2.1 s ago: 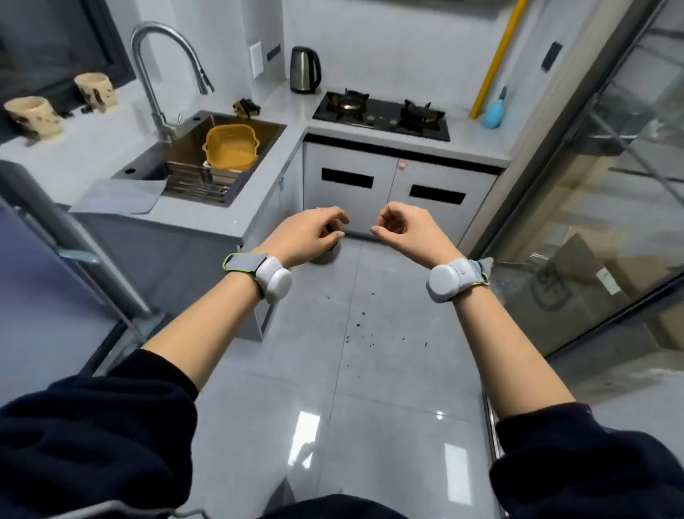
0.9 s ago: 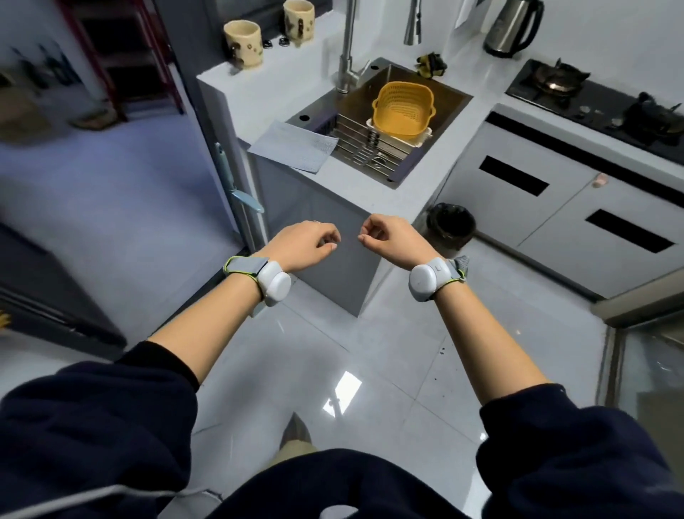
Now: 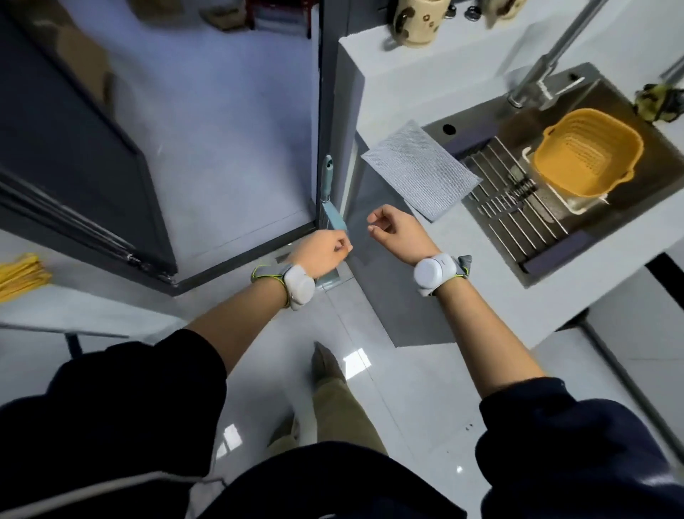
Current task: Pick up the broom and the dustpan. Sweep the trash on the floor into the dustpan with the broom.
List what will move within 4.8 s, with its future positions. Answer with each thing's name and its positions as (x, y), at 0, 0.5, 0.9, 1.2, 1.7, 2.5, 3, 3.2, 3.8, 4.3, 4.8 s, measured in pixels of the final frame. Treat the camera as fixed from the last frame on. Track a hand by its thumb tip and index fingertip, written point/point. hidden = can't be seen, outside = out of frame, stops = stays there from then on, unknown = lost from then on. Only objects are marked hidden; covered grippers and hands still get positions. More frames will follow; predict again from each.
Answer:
grey-green broom: (326, 193) (326, 197) (325, 210) (317, 221) (314, 235) (283, 281) (250, 315) (234, 311) (204, 300) (274, 277) (222, 312)
grey-green long-handled dustpan: (332, 268) (303, 236) (299, 240) (296, 243) (284, 285) (231, 359) (186, 385) (200, 393) (207, 366) (228, 352) (236, 346)
left hand: (345, 244)/(343, 244) (345, 224)/(312, 203) unknown
right hand: (371, 229)/(370, 224) (315, 193)/(321, 172) (311, 189)/(317, 193) (300, 205)/(307, 213) (299, 231)/(303, 239) (271, 265)/(269, 277) (256, 304)/(261, 306) (246, 308)/(250, 307) (240, 285)/(234, 285) (304, 261)/(309, 266) (257, 293)/(256, 296)

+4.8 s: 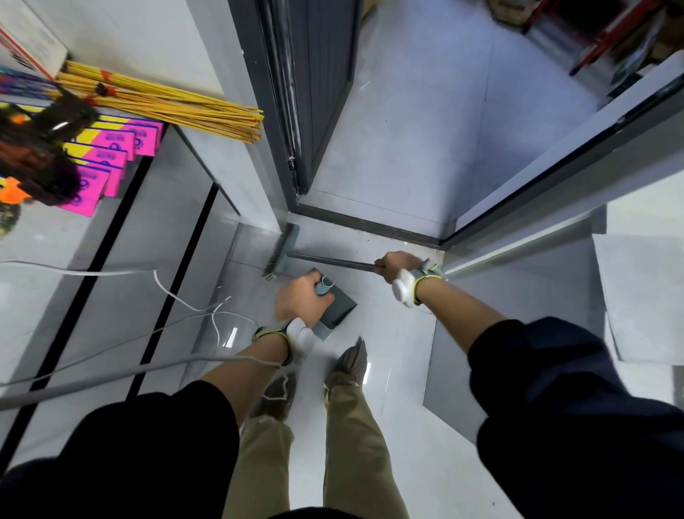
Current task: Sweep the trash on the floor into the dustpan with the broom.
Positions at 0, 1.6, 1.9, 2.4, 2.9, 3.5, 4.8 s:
grey-green broom: (329, 261) (459, 270) (462, 289) (465, 315) (471, 282) (456, 315) (433, 365)
grey-green long-handled dustpan: (335, 306) (397, 306) (404, 307) (404, 308) (407, 306) (408, 309) (366, 352)
left hand: (328, 294)/(322, 292) (397, 277)/(388, 274) (404, 285)/(395, 282) (405, 280)/(396, 278) (405, 280)/(395, 280) (405, 284)/(395, 283) (364, 328)/(356, 325)
right hand: (387, 278)/(381, 278) (487, 334)/(483, 325) (489, 339)/(481, 335) (502, 358)/(501, 364) (510, 324)/(501, 319) (473, 378)/(475, 362) (442, 442)/(445, 432)

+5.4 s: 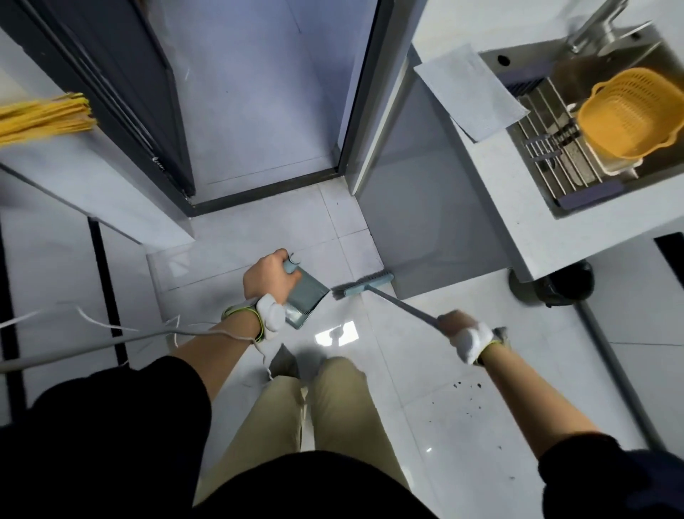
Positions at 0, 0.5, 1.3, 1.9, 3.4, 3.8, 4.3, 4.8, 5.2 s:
grey-green broom: (398, 303) (366, 284) (397, 359) (200, 320) (231, 455) (322, 420) (319, 390) (272, 408) (364, 413)
grey-green long-handled dustpan: (305, 295) (316, 346) (285, 408) (243, 406) (291, 495) (321, 516) outside (310, 516) outside
left hand: (293, 272)/(288, 273) (296, 335)/(291, 341) (266, 397)/(259, 402) (230, 417)/(217, 422) (292, 513)/(283, 503) outside outside outside outside
right hand: (446, 319)/(445, 317) (408, 316)/(407, 311) (448, 348)/(449, 361) (229, 348)/(235, 326) (305, 438)/(295, 429) (409, 424)/(395, 414) (389, 386)/(384, 378) (341, 432)/(330, 419) (452, 439)/(435, 416)

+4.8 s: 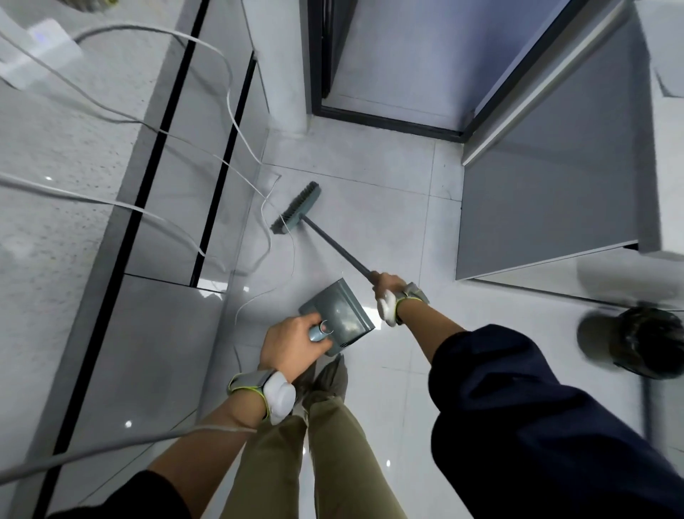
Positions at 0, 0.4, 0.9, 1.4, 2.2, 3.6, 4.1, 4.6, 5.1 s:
grey-green broom: (333, 245) (406, 300) (489, 341) (456, 255) (513, 399) (476, 399) (434, 319) (378, 321) (502, 398)
grey-green long-handled dustpan: (339, 316) (344, 326) (357, 352) (377, 314) (410, 357) (349, 345) (316, 331) (306, 333) (320, 331)
left hand: (329, 334)/(323, 331) (340, 339)/(332, 331) (350, 345)/(347, 343) (364, 330)/(355, 326) (389, 351)/(380, 348) (335, 331)/(329, 325) (303, 321)/(295, 319) (286, 318)/(277, 317) (302, 314)/(289, 313)
right hand: (382, 297)/(375, 287) (484, 359)/(473, 338) (571, 392)/(557, 382) (481, 303)/(479, 294) (572, 508)/(561, 470) (553, 486)/(536, 457) (483, 370)/(479, 361) (426, 393)/(417, 380) (578, 478)/(575, 461)

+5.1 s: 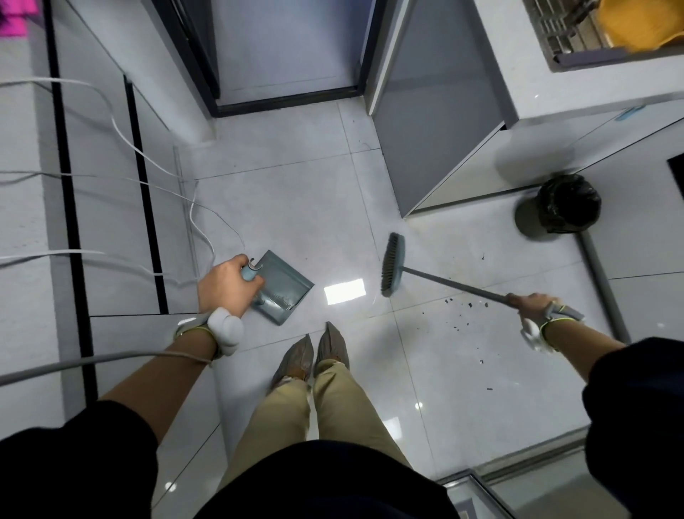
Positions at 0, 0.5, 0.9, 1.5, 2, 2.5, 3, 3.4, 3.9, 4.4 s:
grey-green broom: (449, 284) (398, 264) (364, 266) (513, 276) (428, 225) (419, 243) (491, 250) (422, 302) (288, 386) (264, 371)
grey-green long-handled dustpan: (278, 286) (285, 283) (273, 298) (357, 253) (342, 219) (304, 214) (348, 281) (309, 317) (241, 319) (252, 322)
left hand: (258, 279)/(245, 281) (259, 266)/(251, 267) (261, 267)/(254, 269) (333, 230)/(323, 232) (317, 194)/(310, 198) (288, 211)/(285, 212) (309, 294)/(300, 298) (264, 335)/(253, 337) (197, 355)/(187, 357) (192, 361)/(181, 362)
right hand: (516, 313)/(513, 303) (459, 285)/(449, 275) (426, 295)/(417, 283) (574, 296)/(573, 296) (497, 222)/(489, 225) (491, 263)/(473, 251) (556, 251)/(548, 246) (483, 294)/(480, 292) (345, 388)/(344, 377) (317, 384)/(314, 374)

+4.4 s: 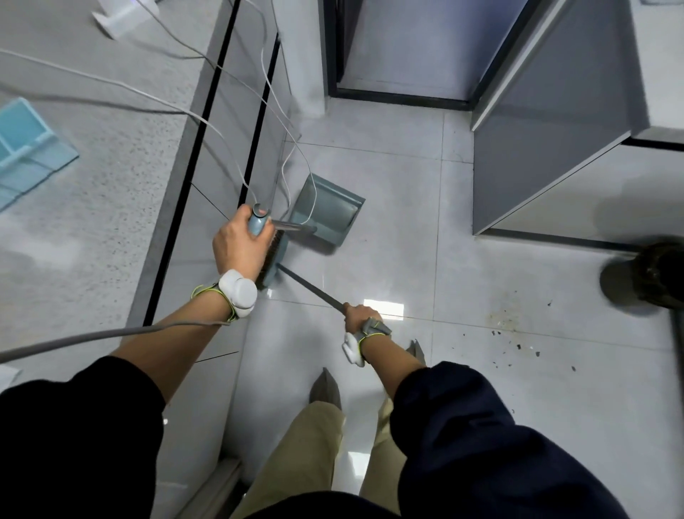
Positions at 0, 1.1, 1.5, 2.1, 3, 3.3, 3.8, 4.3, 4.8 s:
grey-green broom: (308, 286) (304, 313) (392, 324) (311, 313) (494, 323) (482, 335) (334, 402) (354, 412) (485, 396)
grey-green long-handled dustpan: (324, 211) (317, 230) (305, 243) (313, 229) (355, 250) (360, 274) (346, 309) (338, 322) (364, 335)
left hand: (266, 219)/(256, 219) (263, 235)/(255, 237) (260, 241)/(251, 243) (267, 233)/(259, 234) (301, 248)/(291, 249) (300, 272)/(290, 269) (286, 316)/(273, 318) (277, 327)/(265, 324) (306, 330)/(295, 326)
right hand: (350, 315)/(350, 309) (352, 341)/(342, 326) (470, 358)/(457, 333) (370, 335)/(367, 328) (556, 354)/(552, 353) (543, 359)/(539, 360) (395, 418)/(390, 412) (426, 438)/(413, 418) (585, 428)/(567, 407)

